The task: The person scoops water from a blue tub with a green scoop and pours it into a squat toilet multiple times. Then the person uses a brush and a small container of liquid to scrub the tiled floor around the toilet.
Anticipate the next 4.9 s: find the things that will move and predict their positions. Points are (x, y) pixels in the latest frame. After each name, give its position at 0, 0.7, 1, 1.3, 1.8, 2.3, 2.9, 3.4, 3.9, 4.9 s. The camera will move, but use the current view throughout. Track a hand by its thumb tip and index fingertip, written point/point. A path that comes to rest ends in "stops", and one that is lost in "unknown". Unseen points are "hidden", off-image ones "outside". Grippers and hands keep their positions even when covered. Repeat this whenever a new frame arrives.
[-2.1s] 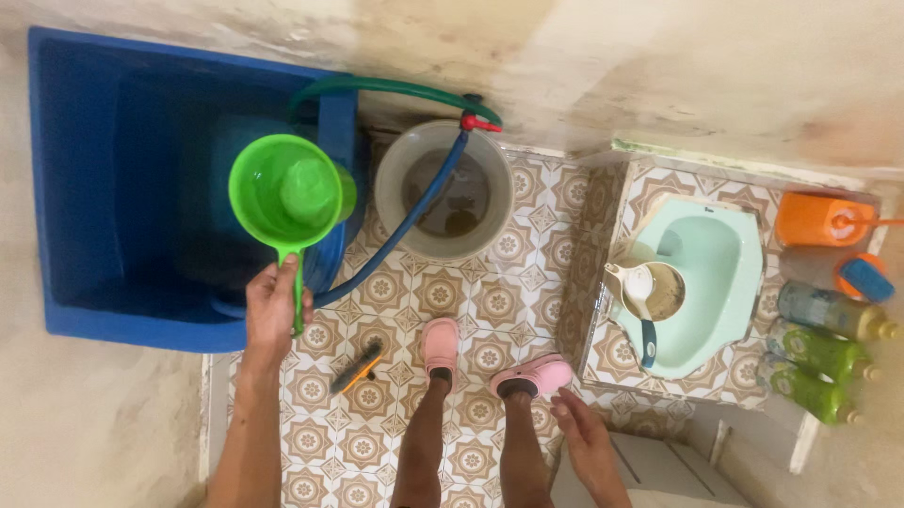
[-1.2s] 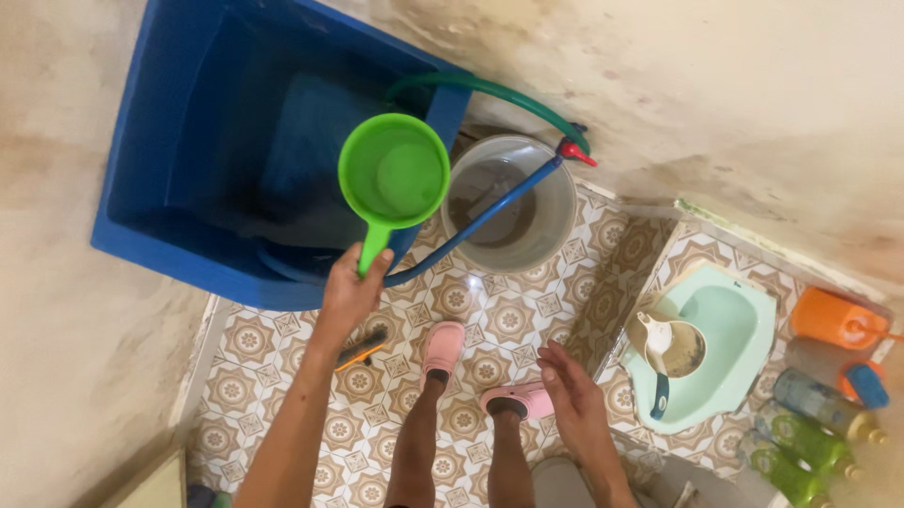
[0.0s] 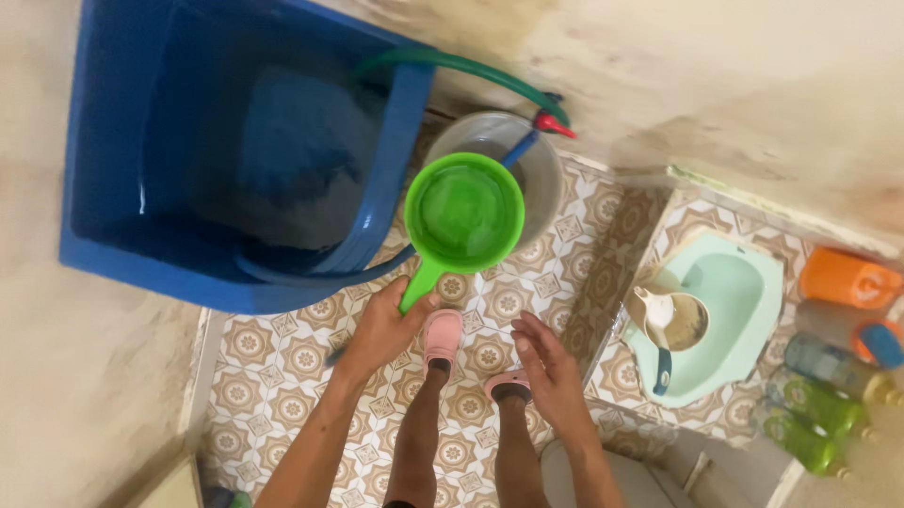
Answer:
green plastic water scoop: (462, 217) (675, 259) (742, 264) (784, 264) (827, 271) (852, 272) (877, 288) (860, 272) (799, 246) (715, 221)
left hand: (434, 296)/(425, 295) (625, 316)/(601, 319) (690, 311)/(672, 311) (732, 299)/(714, 304) (794, 293)/(774, 300) (824, 288)/(804, 294) (852, 301)/(830, 306) (832, 286)/(812, 293) (775, 264)/(759, 274) (672, 262)/(655, 276)
right hand: (522, 344)/(523, 318) (616, 435)/(615, 414) (626, 467)/(624, 449) (645, 479)/(640, 462) (684, 492)/(672, 474) (684, 504)/(675, 488) (695, 507)/(679, 490) (686, 503)/(674, 486) (672, 492)/(662, 476) (650, 462)/(645, 446)

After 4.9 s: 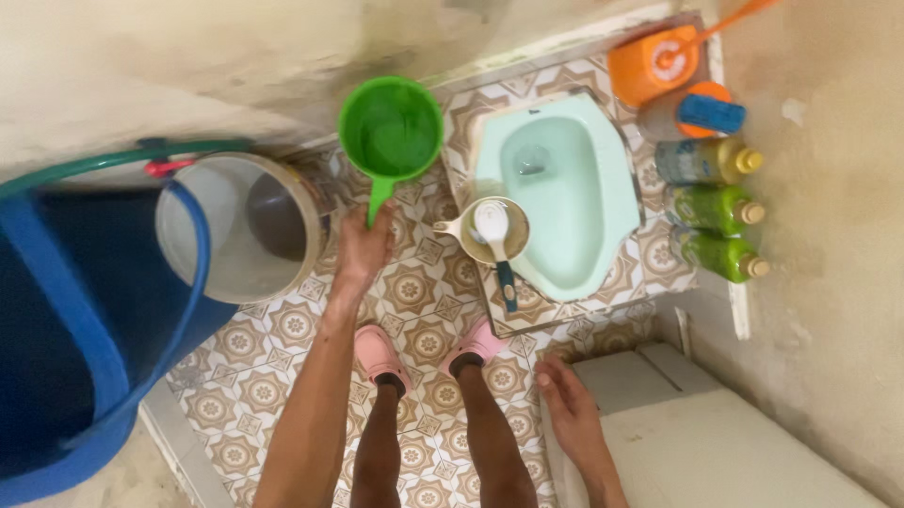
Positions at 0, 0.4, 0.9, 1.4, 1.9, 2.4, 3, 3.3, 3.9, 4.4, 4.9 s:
green plastic water scoop: (390, 134) (293, 192) (141, 313) outside (23, 398) (45, 393) (47, 396) outside outside (156, 277) (378, 178)
left hand: (389, 202)/(388, 226) (304, 277)/(306, 298) (178, 400)/(191, 411) (49, 460)/(74, 474) (75, 426)/(83, 438) (111, 411)/(100, 415) (69, 435)/(84, 447) (7, 467)/(28, 479) outside (180, 387)/(194, 400) (368, 267)/(366, 288)
right hand: (545, 379)/(547, 359) (472, 335)/(476, 304) (335, 363)/(339, 326) (306, 391)/(310, 355) (296, 397)/(302, 361) (308, 398)/(316, 363) (328, 401)/(341, 367) (343, 399)/(355, 371) (413, 400)/(420, 365) (508, 397)/(511, 364) (572, 389)/(574, 361)

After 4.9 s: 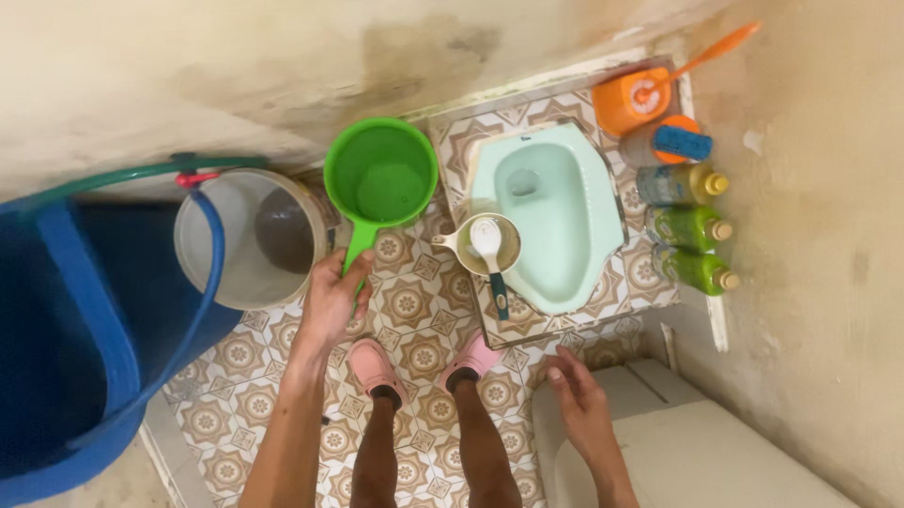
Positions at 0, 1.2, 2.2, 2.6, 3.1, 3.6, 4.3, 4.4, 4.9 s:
green plastic water scoop: (380, 176) (541, 126) (633, 182) (654, 199) (629, 210) (619, 203) (615, 225) (613, 232) (618, 253)
left hand: (370, 253)/(368, 272) (523, 173)/(513, 187) (600, 220)/(580, 231) (614, 232)/(596, 239) (587, 235)/(568, 242) (579, 224)/(560, 230) (579, 246)/(557, 244) (580, 254)/(555, 250) (584, 274)/(561, 268)
right hand: (555, 373)/(558, 349) (632, 366)/(633, 349) (678, 385)/(676, 368) (669, 405)/(668, 389) (643, 438)/(642, 427) (626, 458)/(625, 448) (631, 408)/(632, 401) (631, 401)/(632, 393) (630, 419)/(631, 408)

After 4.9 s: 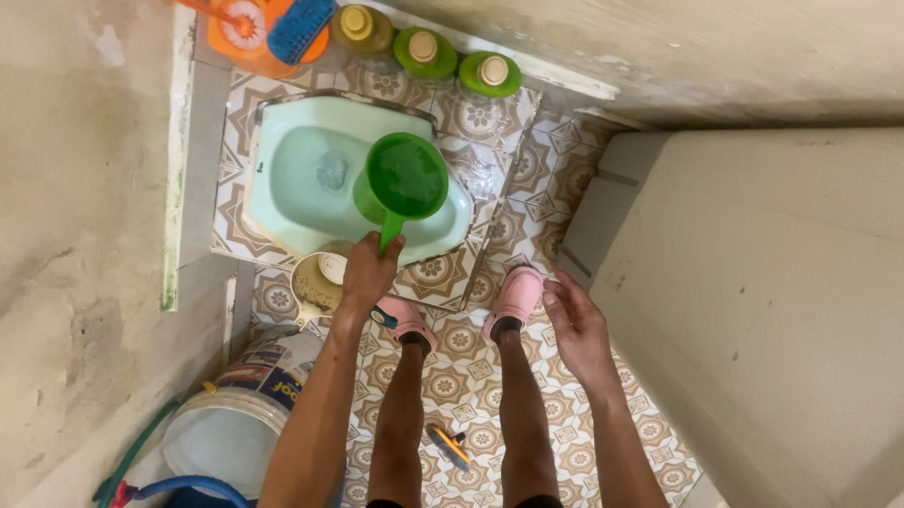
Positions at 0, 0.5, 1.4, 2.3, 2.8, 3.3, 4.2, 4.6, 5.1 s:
green plastic water scoop: (403, 181) (436, 181) (498, 150) (517, 128) (526, 137) (501, 164) (346, 128) (341, 132) (302, 129)
left hand: (400, 236)/(389, 249) (430, 234)/(414, 247) (490, 196)/(485, 210) (511, 158)/(511, 185) (516, 155)/(514, 176) (489, 212)/(486, 232) (352, 148)/(356, 158) (342, 159)/(345, 172) (304, 146)/(311, 159)
right hand: (549, 298)/(556, 273) (574, 314)/(580, 291) (571, 338)/(579, 314) (572, 338)/(580, 312) (571, 337)/(578, 313) (567, 333)/(575, 308) (551, 324)/(557, 299) stops

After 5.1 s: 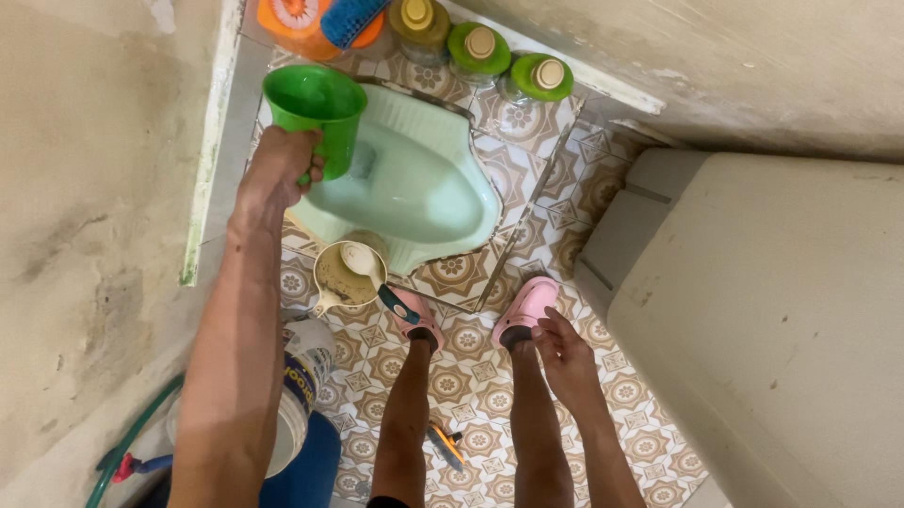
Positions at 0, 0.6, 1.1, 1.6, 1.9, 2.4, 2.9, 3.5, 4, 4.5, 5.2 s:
green plastic water scoop: (316, 116) (343, 132) (358, 112) (347, 145) (331, 119) (340, 149) (369, 117) (343, 157) (276, 173) (298, 168) (219, 207)
left hand: (317, 132)/(322, 146) (335, 145)/(335, 158) (345, 118)/(341, 132) (335, 153)/(337, 167) (328, 128)/(327, 140) (330, 163)/(331, 178) (350, 121)/(344, 132) (329, 171)/(336, 191) (288, 215)/(280, 221) (327, 233)/(311, 207) (281, 285)/(269, 292)
right hand: (538, 331)/(547, 311) (538, 335)/(547, 314) (542, 336)/(551, 317) (543, 336)/(552, 317) (545, 335)/(554, 317) (543, 341)/(551, 323) (544, 339)/(552, 322) (544, 341)/(551, 323) (543, 341)/(547, 320) (528, 337)/(536, 318) (466, 295)/(482, 263)

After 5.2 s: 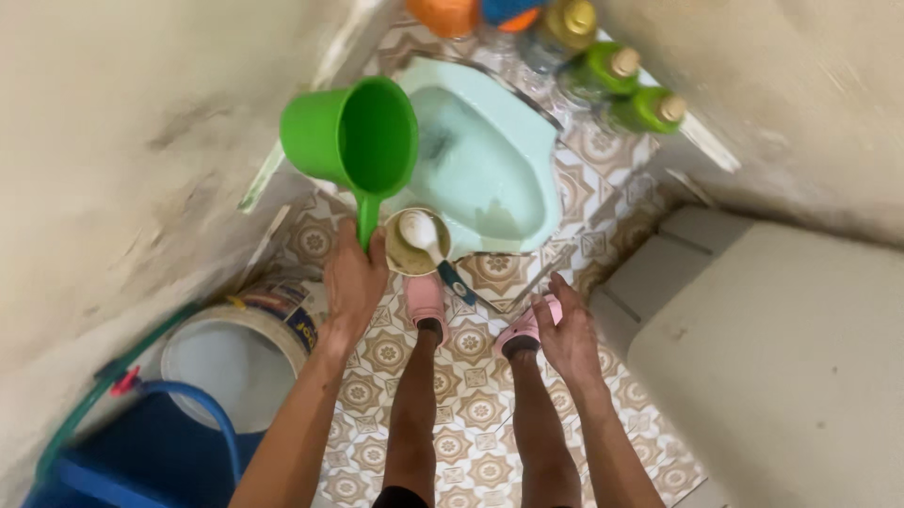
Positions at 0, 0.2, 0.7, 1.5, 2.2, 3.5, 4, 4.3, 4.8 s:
green plastic water scoop: (353, 138) (296, 200) (173, 375) outside outside outside outside outside (194, 473)
left hand: (380, 231)/(364, 234) (323, 287)/(309, 290) (229, 437)/(231, 444) outside outside outside outside outside outside
right hand: (539, 297)/(558, 274) (488, 288)/(507, 255) (354, 330)/(362, 282) (230, 506)/(207, 461) outside outside outside outside (248, 506)/(272, 505)

